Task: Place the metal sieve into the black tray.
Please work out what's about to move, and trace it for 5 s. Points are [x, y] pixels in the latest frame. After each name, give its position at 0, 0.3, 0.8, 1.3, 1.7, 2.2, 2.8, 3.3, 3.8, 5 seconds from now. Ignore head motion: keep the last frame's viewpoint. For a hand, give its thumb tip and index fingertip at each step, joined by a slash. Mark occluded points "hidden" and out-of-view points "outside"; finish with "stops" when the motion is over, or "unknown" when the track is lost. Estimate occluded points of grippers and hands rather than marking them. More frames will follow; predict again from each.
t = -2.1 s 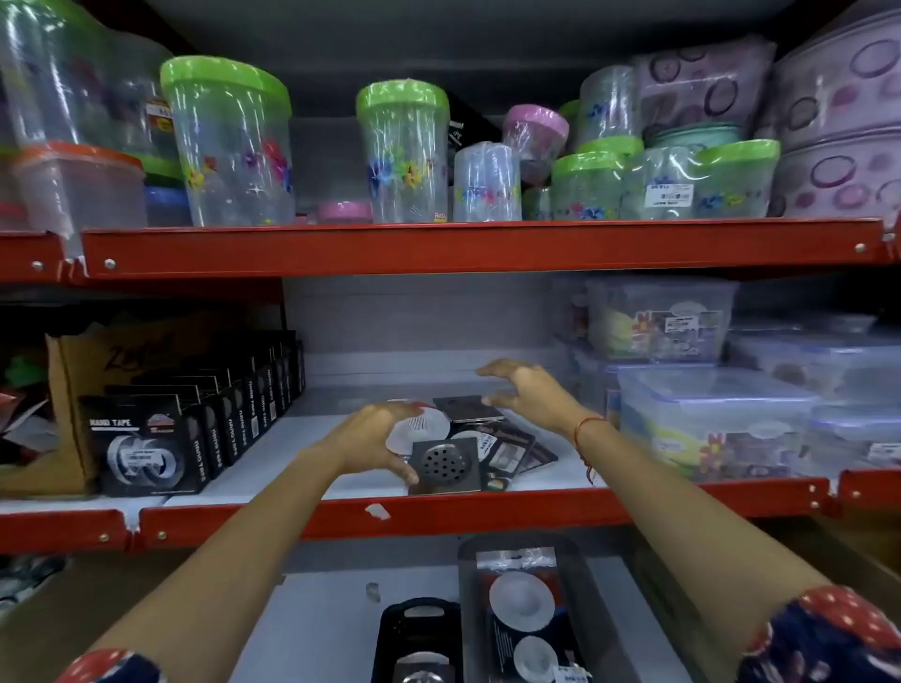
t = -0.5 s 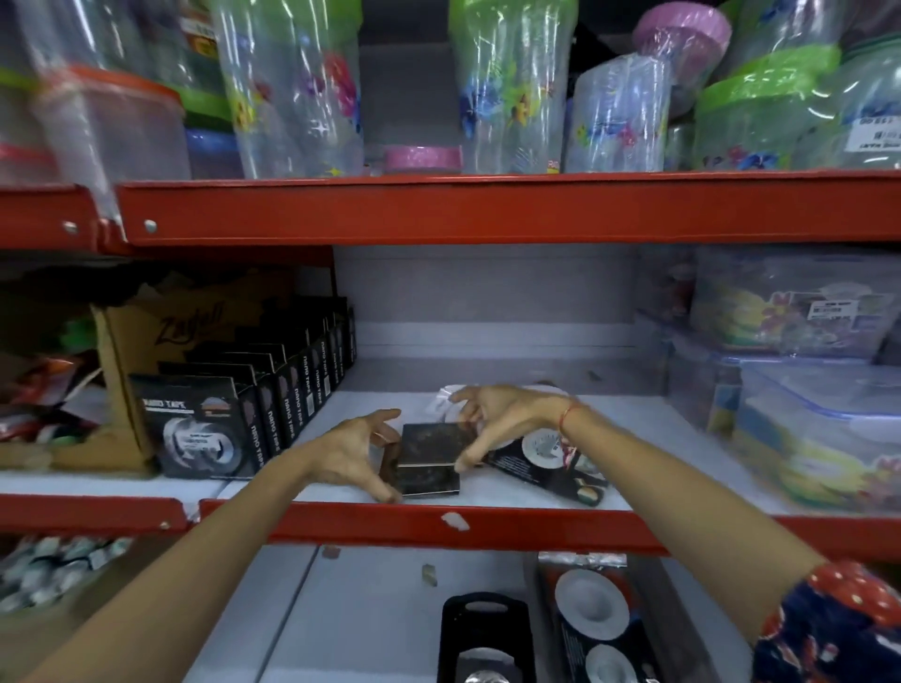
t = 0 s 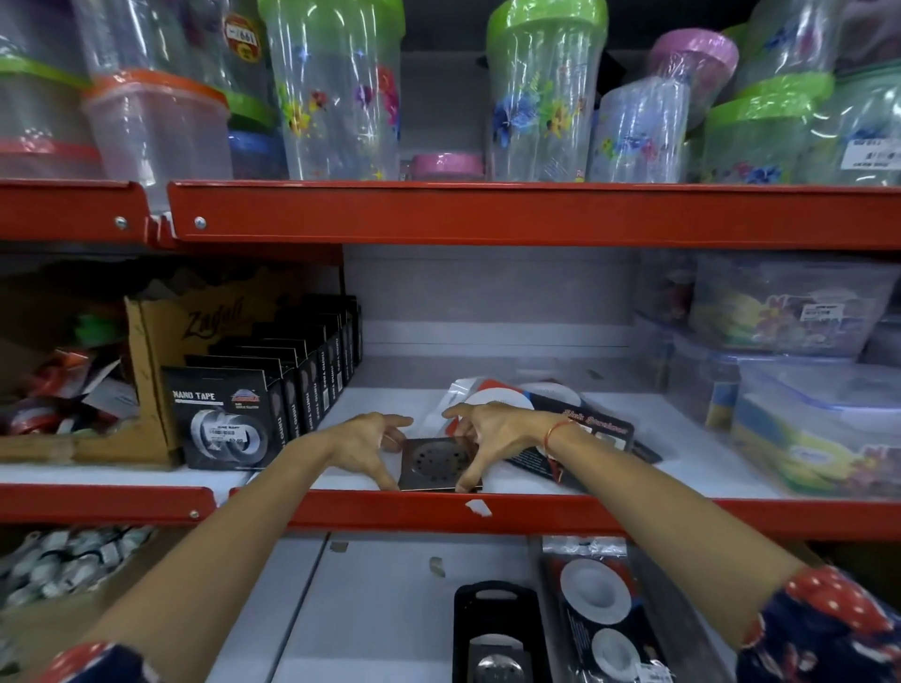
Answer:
square metal sieve: [435, 462] [435, 458] [444, 459] [449, 459] [487, 428] [489, 425] [482, 441] [483, 442] [483, 442] [509, 526]
packaged white sink filters: [542, 427] [542, 427] [542, 427] [534, 432] [573, 416] [569, 415] [597, 423] [625, 424] [634, 432] [637, 426]
left hand: [394, 498]/[407, 423] [400, 495]/[404, 427] [435, 492]/[438, 425] [445, 484]/[447, 421] [482, 456]/[479, 398] [488, 452]/[482, 394] [493, 462]/[476, 404] [500, 428]/[482, 405] [460, 437]/[442, 411] [424, 472]/[410, 446]

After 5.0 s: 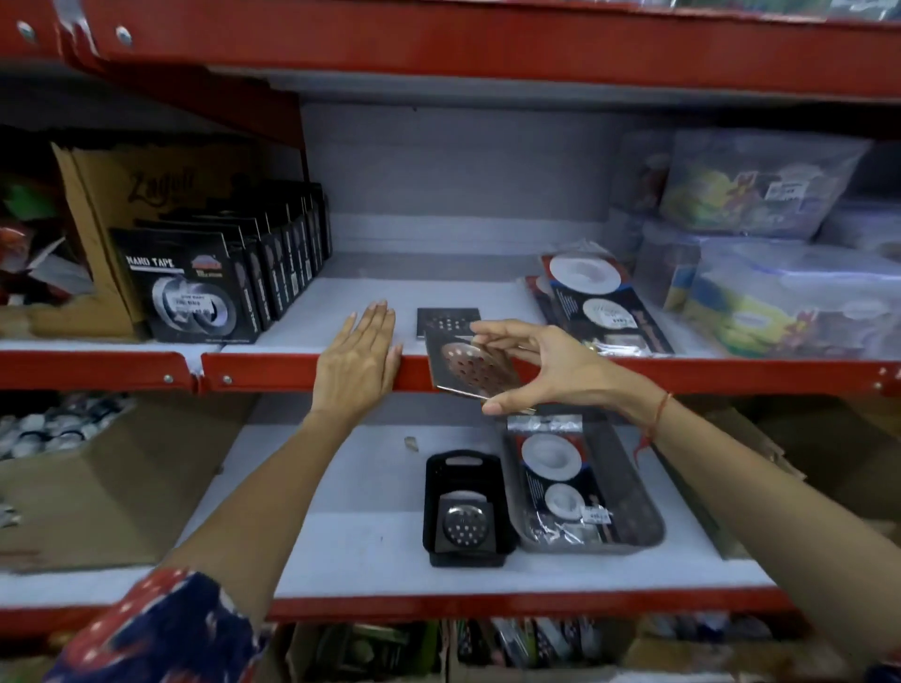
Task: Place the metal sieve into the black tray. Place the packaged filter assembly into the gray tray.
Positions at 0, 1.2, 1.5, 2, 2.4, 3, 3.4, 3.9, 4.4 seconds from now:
square metal sieve: [472, 368] [455, 510] [459, 508] [459, 508] [459, 508] [459, 508] hidden hidden hidden
square metal sieve: [448, 323] [448, 323] [448, 323] [447, 320] [453, 314] [463, 457] [459, 501] [460, 506] [466, 504]
left hand: [393, 335]/[380, 316] [389, 335]/[389, 300] [387, 333]/[387, 301] [386, 334]/[386, 301] [386, 335]/[386, 301] [386, 334]/[388, 306] [387, 336]/[389, 302] [388, 336]/[391, 302] [438, 282]/[441, 284]
right hand: [485, 412]/[468, 333] [460, 542]/[454, 473] [433, 449]/[430, 424] [450, 340]/[444, 302] [452, 332]/[457, 290] [467, 505]/[453, 424] [461, 536]/[459, 476] [452, 527]/[447, 478] [515, 342]/[508, 331]

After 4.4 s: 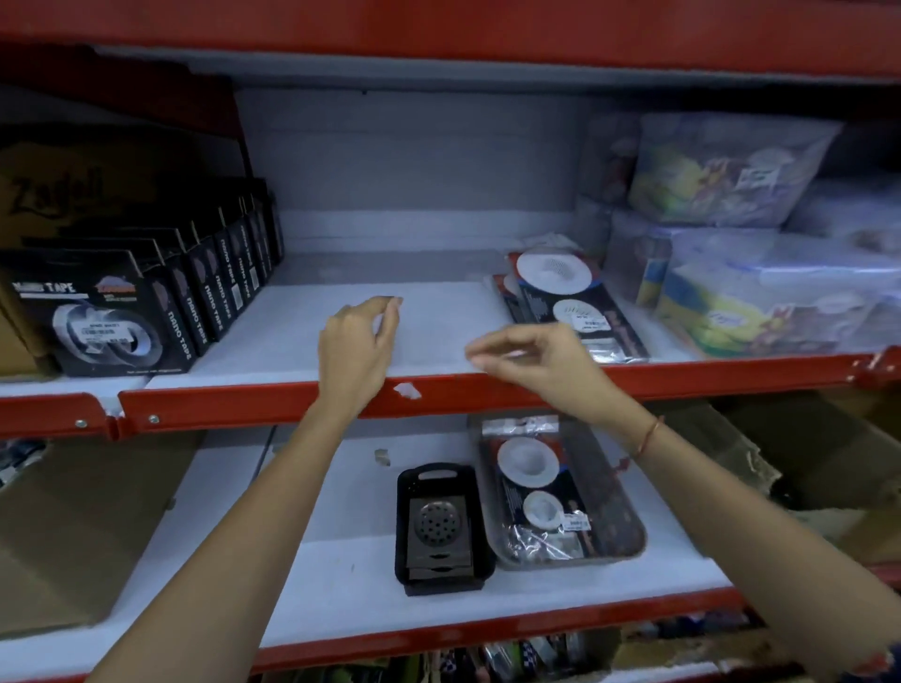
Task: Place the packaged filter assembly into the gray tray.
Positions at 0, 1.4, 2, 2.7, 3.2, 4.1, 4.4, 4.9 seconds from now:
packaged white sink filters: [570, 303] [632, 394] [637, 601] [580, 533] [615, 531] stops
packaged white sink filters: [514, 300] [514, 300] [514, 300] [514, 300] [514, 300] [534, 312] [560, 347] [589, 497]
left hand: [391, 300]/[396, 300] [555, 360]/[539, 346] [564, 570]/[549, 552] [539, 529]/[532, 510] [589, 352]/[600, 346] [515, 301]/[513, 299] [538, 331]/[535, 325] [559, 507]/[548, 481]
right hand: [478, 367]/[469, 353] [666, 355]/[657, 333] [674, 567]/[670, 553] [621, 511]/[592, 492] [647, 350]/[626, 339] [605, 304]/[608, 297] [648, 339]/[637, 321] [694, 499]/[673, 469]

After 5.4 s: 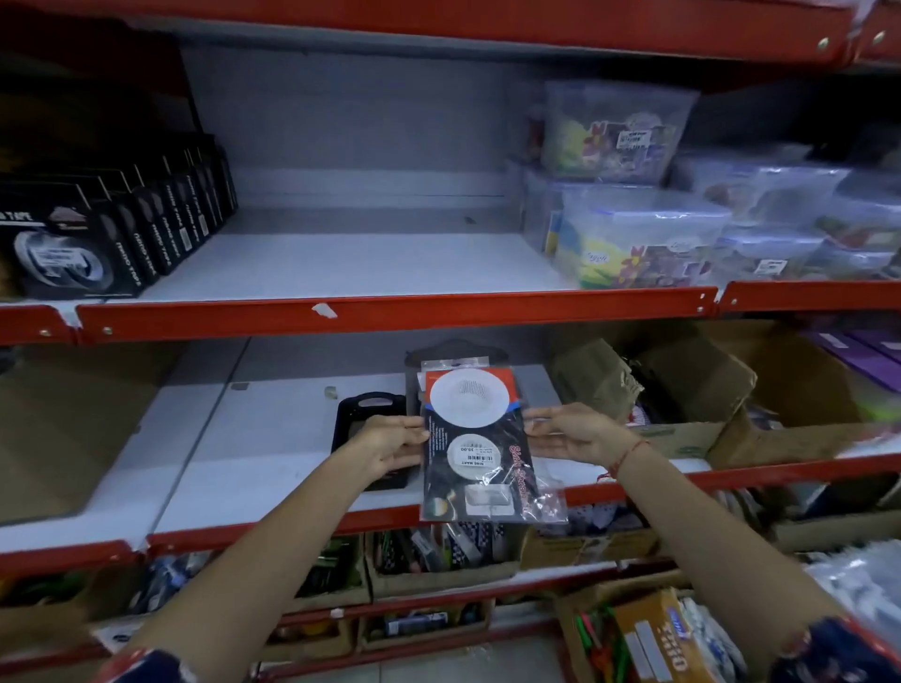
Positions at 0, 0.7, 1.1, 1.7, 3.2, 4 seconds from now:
packaged white sink filters: [476, 442] [476, 416] [474, 413] [474, 413] [470, 406] [468, 399]
left hand: [429, 440]/[428, 426] [400, 414]/[401, 404] [349, 472]/[363, 415] [357, 476]/[358, 435] [450, 385]/[438, 380] [393, 471]/[390, 478]
right hand: [531, 436]/[518, 422] [490, 378]/[494, 378] [387, 456]/[389, 431] [396, 477]/[397, 442] [489, 391]/[490, 394] [457, 457]/[456, 462]

